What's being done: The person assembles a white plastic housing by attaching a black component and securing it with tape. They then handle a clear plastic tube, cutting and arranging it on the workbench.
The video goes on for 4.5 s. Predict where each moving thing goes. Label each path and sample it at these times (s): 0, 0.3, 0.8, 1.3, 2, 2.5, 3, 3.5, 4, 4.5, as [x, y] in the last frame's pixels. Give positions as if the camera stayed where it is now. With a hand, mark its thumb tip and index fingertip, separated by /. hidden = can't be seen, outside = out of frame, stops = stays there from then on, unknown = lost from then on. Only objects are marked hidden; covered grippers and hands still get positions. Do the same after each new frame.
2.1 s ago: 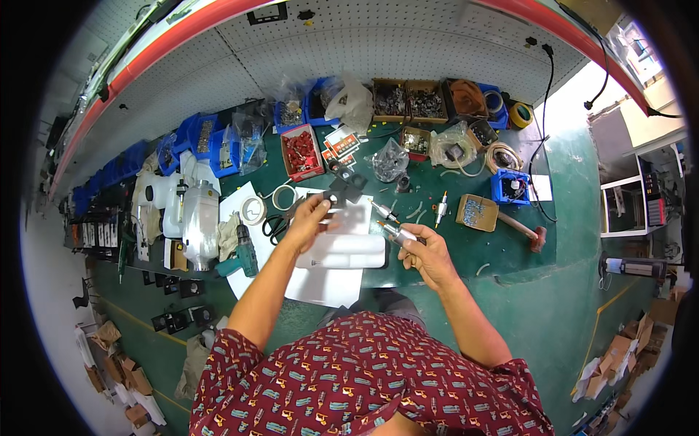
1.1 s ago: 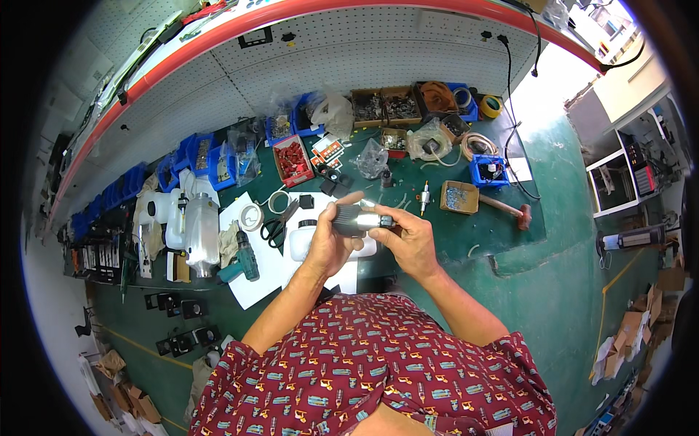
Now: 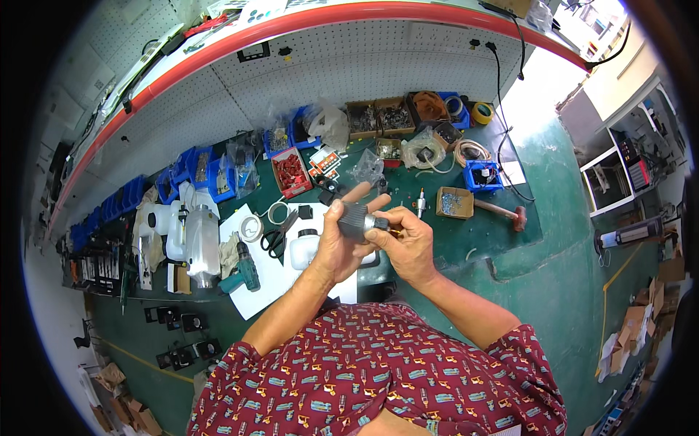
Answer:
black ribbed rubber pump holder: [353, 220] [353, 208] [365, 222] [375, 230] [404, 243] [446, 243] stops
small silver pump with brass tip: [374, 222] [370, 210] [365, 227] [378, 238] [409, 252] [430, 242] [444, 236] stops
left hand: [333, 193]/[367, 185] [333, 182]/[363, 179] [347, 204]/[371, 216] [372, 239]/[370, 224] [402, 257]/[400, 243] [404, 279]/[406, 261] [400, 262]/[402, 259] [402, 266]/[402, 258] [280, 245]/[277, 240] [265, 234]/[261, 230]
right hand: [372, 233]/[375, 220] [369, 218]/[374, 213] [361, 235]/[366, 194] [374, 213]/[372, 207] [415, 232]/[408, 236] [440, 244]/[446, 235] [441, 250]/[446, 233] [414, 237]/[413, 231] [382, 237]/[388, 244] [324, 235]/[325, 228]

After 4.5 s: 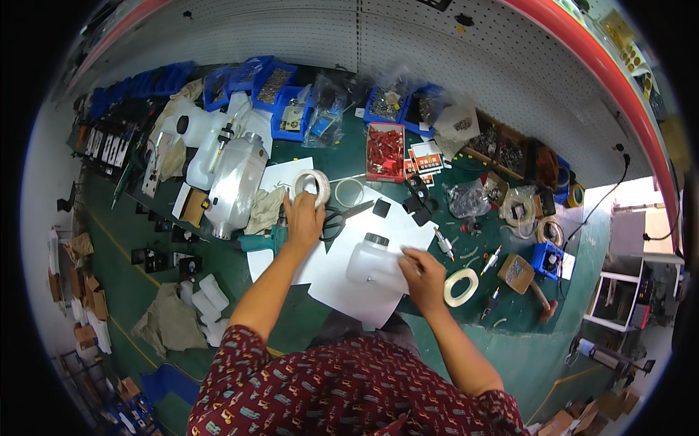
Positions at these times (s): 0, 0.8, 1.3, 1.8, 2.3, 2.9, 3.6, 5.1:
white double-sided tape roll: [309, 187] [335, 221] [296, 179] [291, 164] stops
strip of printed double-sided tape: hidden [354, 234] [412, 229] [399, 308] [405, 283] [402, 282] [405, 286] [405, 279]
left hand: [320, 207]/[317, 200] [338, 239]/[340, 231] [295, 192]/[293, 181] [397, 314]/[396, 309] [405, 288]/[405, 293] [406, 284]/[406, 294] [405, 291]/[404, 289] [407, 280]/[409, 286]
right hand: [402, 261]/[405, 252] [365, 240]/[366, 231] [424, 232]/[424, 233] [407, 308]/[405, 306] [430, 274]/[431, 253] [411, 278]/[416, 250] stops

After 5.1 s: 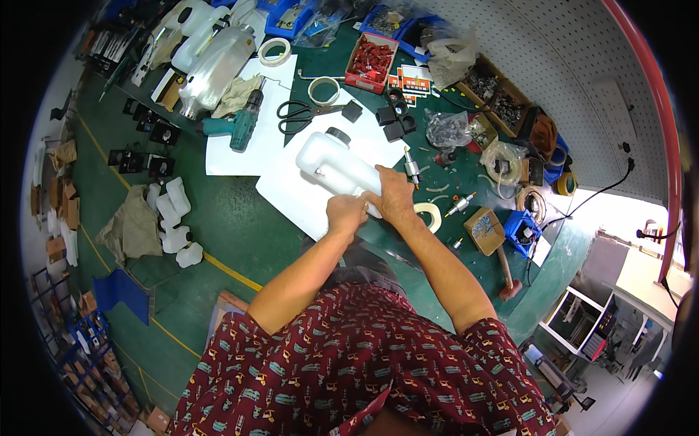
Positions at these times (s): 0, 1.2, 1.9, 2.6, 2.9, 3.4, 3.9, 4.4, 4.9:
strip of printed double-sided tape: [362, 195] [359, 198] [359, 194] [361, 193] [361, 193] [384, 173] [363, 198] stops
left hand: [364, 197]/[365, 204] [362, 205]/[361, 211] [363, 199]/[362, 203] [365, 197]/[363, 206] [363, 196]/[361, 205] [378, 179]/[379, 186] [359, 200]/[361, 203] [361, 199]/[361, 210] [352, 200]/[352, 214]

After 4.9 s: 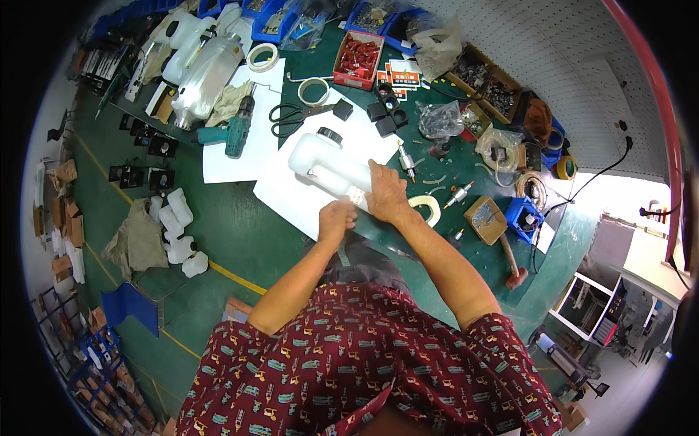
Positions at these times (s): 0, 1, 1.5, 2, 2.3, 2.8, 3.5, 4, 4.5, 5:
small silver pump with brass tip: [458, 235] [456, 240] [441, 237] [441, 234] [448, 239] [448, 233] stops
short clear plastic tube: hidden [429, 178] [429, 178] [429, 178] [434, 181] [414, 187] [357, 193] [363, 177] stops
small dark bottle with nozzle: [439, 149] [439, 149] [439, 149] [439, 149] [439, 149] [439, 149] [443, 154] [398, 208] [402, 210] [403, 212]
left hand: [351, 198]/[352, 211] [340, 217]/[336, 225] [380, 241]/[379, 240] [420, 189]/[418, 187] [425, 182]/[425, 179] [411, 193]/[412, 190] [351, 196]/[356, 190] [357, 176]/[362, 170] [365, 176]/[365, 169] [366, 177]/[366, 170]
right hand: [370, 197]/[375, 162] [436, 242]/[459, 243] [428, 246]/[445, 237] [426, 243]/[445, 232] [431, 245]/[446, 239] [433, 241]/[452, 232] [430, 156]/[443, 145] [389, 221]/[395, 198] [395, 221]/[401, 199] [396, 222]/[403, 204]

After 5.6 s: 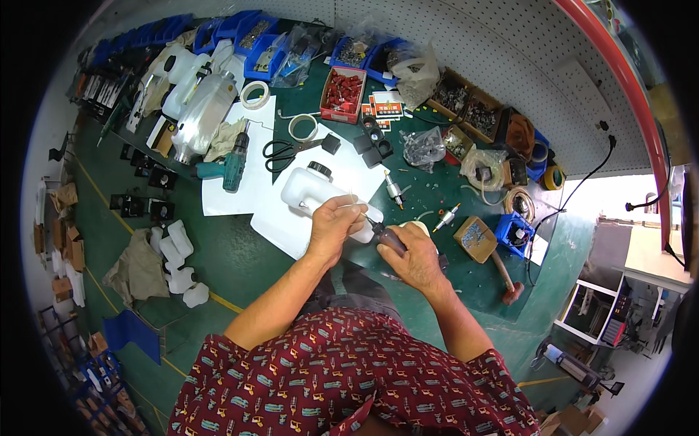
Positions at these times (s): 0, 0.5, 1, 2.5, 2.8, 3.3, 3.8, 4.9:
short clear plastic tube: [356, 205] [356, 216] [345, 238] [311, 210] stops
small dark bottle with nozzle: [390, 239] [434, 201] [428, 195] stops
left hand: [357, 206]/[356, 199] [350, 214]/[356, 208] [339, 242]/[341, 243] [319, 182]/[317, 166] stops
right hand: [384, 249]/[388, 232] [422, 205]/[432, 194] [428, 209]/[439, 190] [319, 217]/[323, 215] [318, 217]/[320, 215] [316, 214]/[318, 214] [317, 214]/[317, 214] [312, 214]/[311, 215]

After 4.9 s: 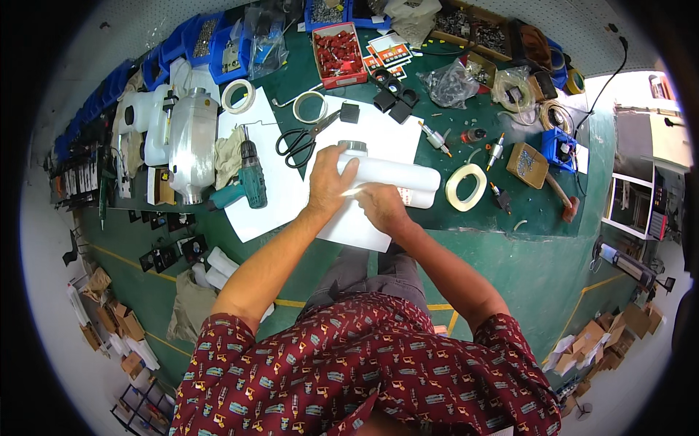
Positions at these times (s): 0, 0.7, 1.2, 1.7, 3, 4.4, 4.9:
black ribbed rubber pump holder: [502, 199] [502, 199] [502, 199] [502, 199] [491, 199] [400, 201] [396, 197]
small silver pump with brass tip: [497, 193] [497, 193] [497, 193] [497, 193] [484, 190] [389, 196] [387, 194]
short clear plastic tube: [352, 195] [352, 196] [354, 196] [353, 195] [364, 187] stops
left hand: [355, 163]/[343, 146] [355, 163]/[342, 146] [354, 165]/[342, 147] [355, 165]/[342, 148] [358, 184]/[364, 191] [376, 184]/[378, 195] [375, 195]/[376, 201]
right hand: [359, 197]/[357, 198] [367, 199]/[365, 197] [361, 200]/[363, 201] [361, 199]/[362, 198] [478, 202]/[490, 184] [400, 204]/[396, 183] [390, 192]/[393, 185]

